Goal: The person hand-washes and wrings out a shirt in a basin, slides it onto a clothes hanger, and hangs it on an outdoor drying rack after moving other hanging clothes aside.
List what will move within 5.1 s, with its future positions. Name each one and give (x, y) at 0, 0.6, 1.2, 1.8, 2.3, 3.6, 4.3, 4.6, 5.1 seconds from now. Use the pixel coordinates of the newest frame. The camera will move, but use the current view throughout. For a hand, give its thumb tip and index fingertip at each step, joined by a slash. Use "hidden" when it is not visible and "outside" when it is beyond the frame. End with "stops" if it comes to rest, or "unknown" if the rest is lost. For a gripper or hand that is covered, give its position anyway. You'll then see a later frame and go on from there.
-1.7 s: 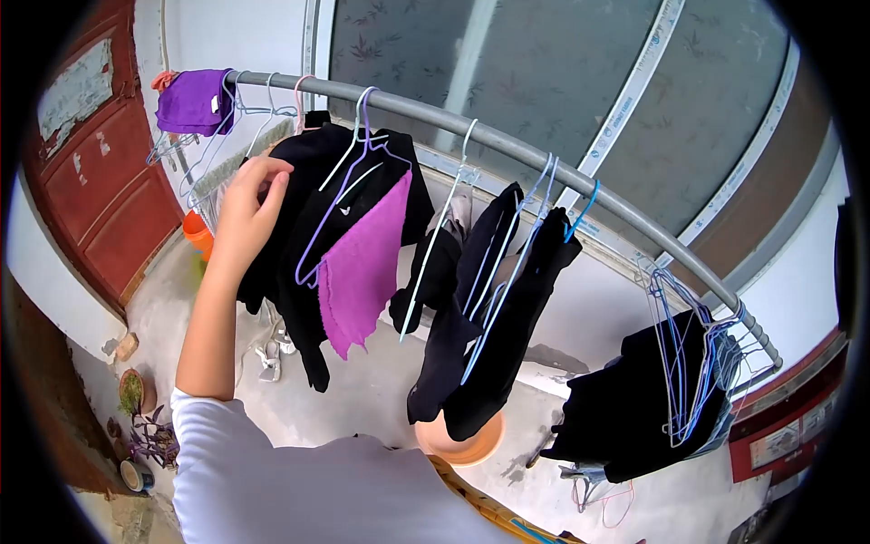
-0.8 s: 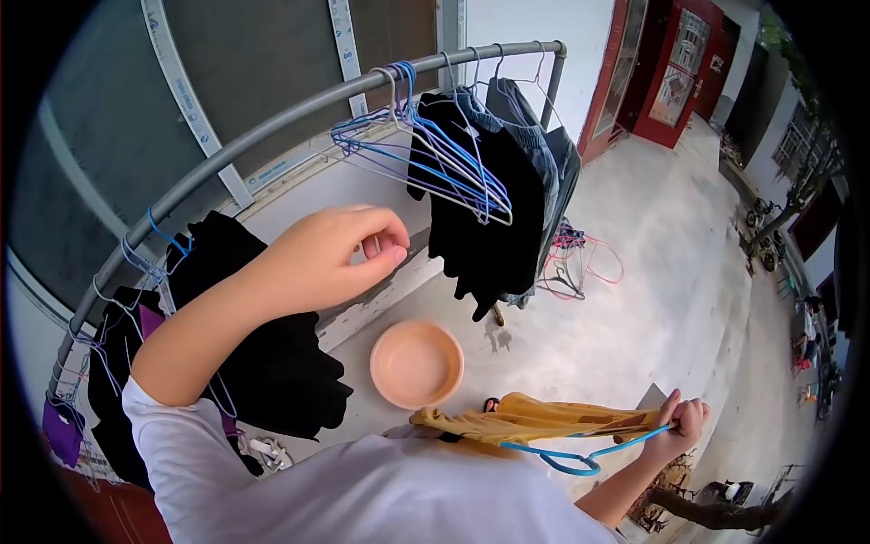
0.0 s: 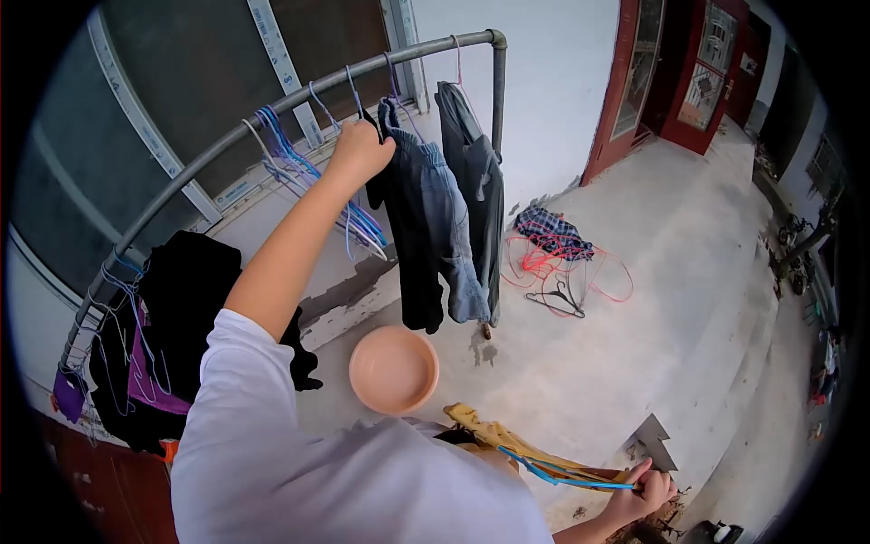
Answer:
yellow cat-print shirt on blue hanger: (530, 454) (558, 429) (554, 460) (475, 484) (450, 491) (460, 420) (436, 207) (424, 177) (443, 206)
black garment on hanger: (412, 238) (438, 225) (411, 406) (282, 475) (216, 376) (194, 350) stops
light blue denim shorts on hanger: (449, 224) (460, 174) (430, 337) (292, 411) (217, 323) (243, 312) stops
left hand: (390, 134)/(370, 131) (414, 90)/(421, 96) (401, 235)/(412, 263) (218, 374)/(225, 392) (147, 248)/(156, 253) (255, 408)/(259, 397) (384, 397)/(390, 393) (435, 373)/(440, 369) (398, 367)/(406, 368)
right hand: (656, 460)/(639, 490) (668, 439)/(654, 467) (668, 436)/(653, 466) (602, 444)/(596, 473) (600, 473)/(591, 503) (582, 411)/(585, 421) (486, 127)/(477, 133) (442, 130)/(438, 136) (484, 259)/(481, 245)

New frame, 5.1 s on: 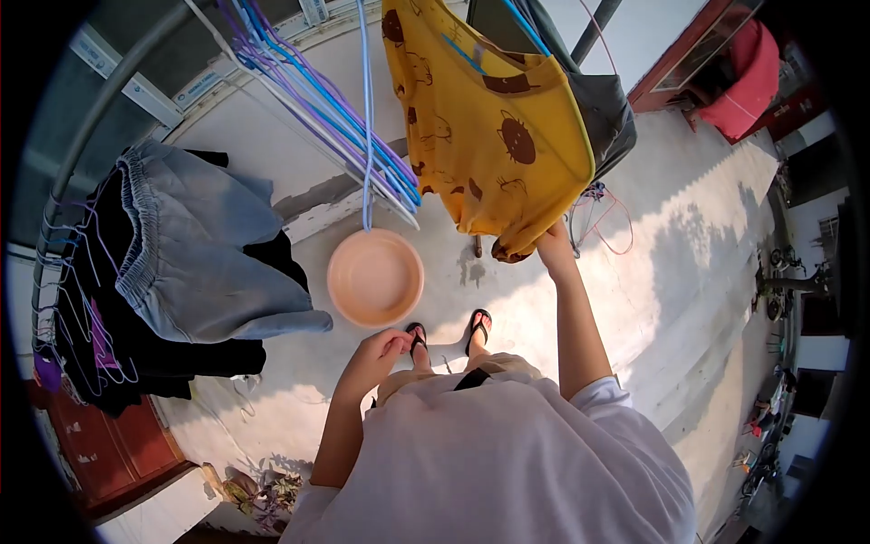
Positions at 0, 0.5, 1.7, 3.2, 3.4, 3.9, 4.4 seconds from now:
yellow cat-print shirt on blue hanger: (489, 136) (491, 168) (511, 165) (486, 170) (490, 170) (467, 173) (489, 180)
left hand: (402, 341)/(410, 339) (377, 250)/(380, 242) (429, 303)/(449, 308) (470, 285)/(504, 291) (454, 275)/(469, 279) (495, 315)/(496, 313) (494, 306)/(490, 308)
right hand: (530, 221)/(528, 200) (520, 273)/(508, 268) (449, 313)/(457, 295) (504, 319)/(486, 308) (495, 331)/(508, 310) (443, 333)/(463, 305) (448, 335)/(449, 325)

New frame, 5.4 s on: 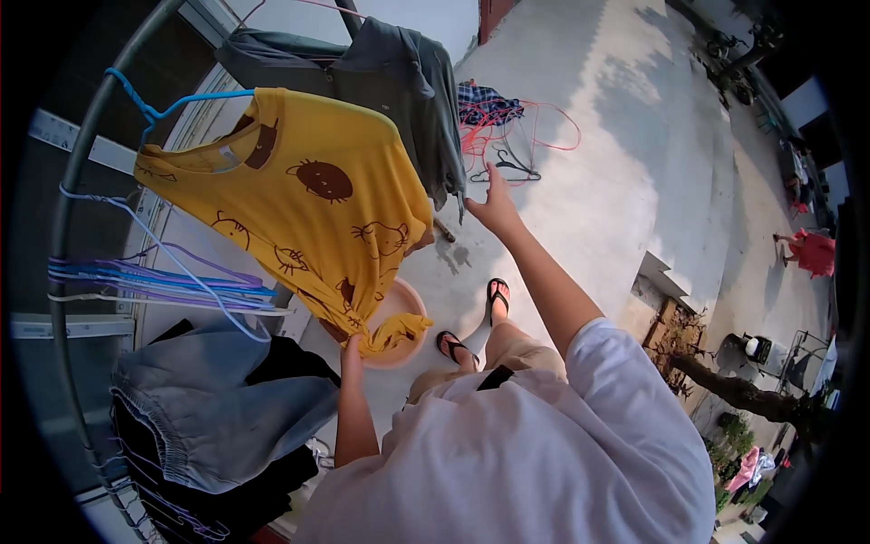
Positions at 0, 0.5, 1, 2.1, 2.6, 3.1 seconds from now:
yellow cat-print shirt on blue hanger: (310, 204) (283, 254) (323, 161) (302, 223) stops
gray-green zip jacket on hanger: (394, 95) (399, 106) (492, 107) (422, 145) (402, 161) (399, 178)
left hand: (355, 333)/(359, 327) (396, 316)/(401, 320) (421, 204)/(422, 205) (504, 262)/(497, 249) (471, 269)/(476, 260) (492, 316)/(495, 304)
right hand: (466, 202)/(491, 163) (481, 161)/(474, 159) (596, 173)/(582, 170) (492, 230)/(491, 201) (484, 287)/(473, 274) (462, 292)/(450, 277)

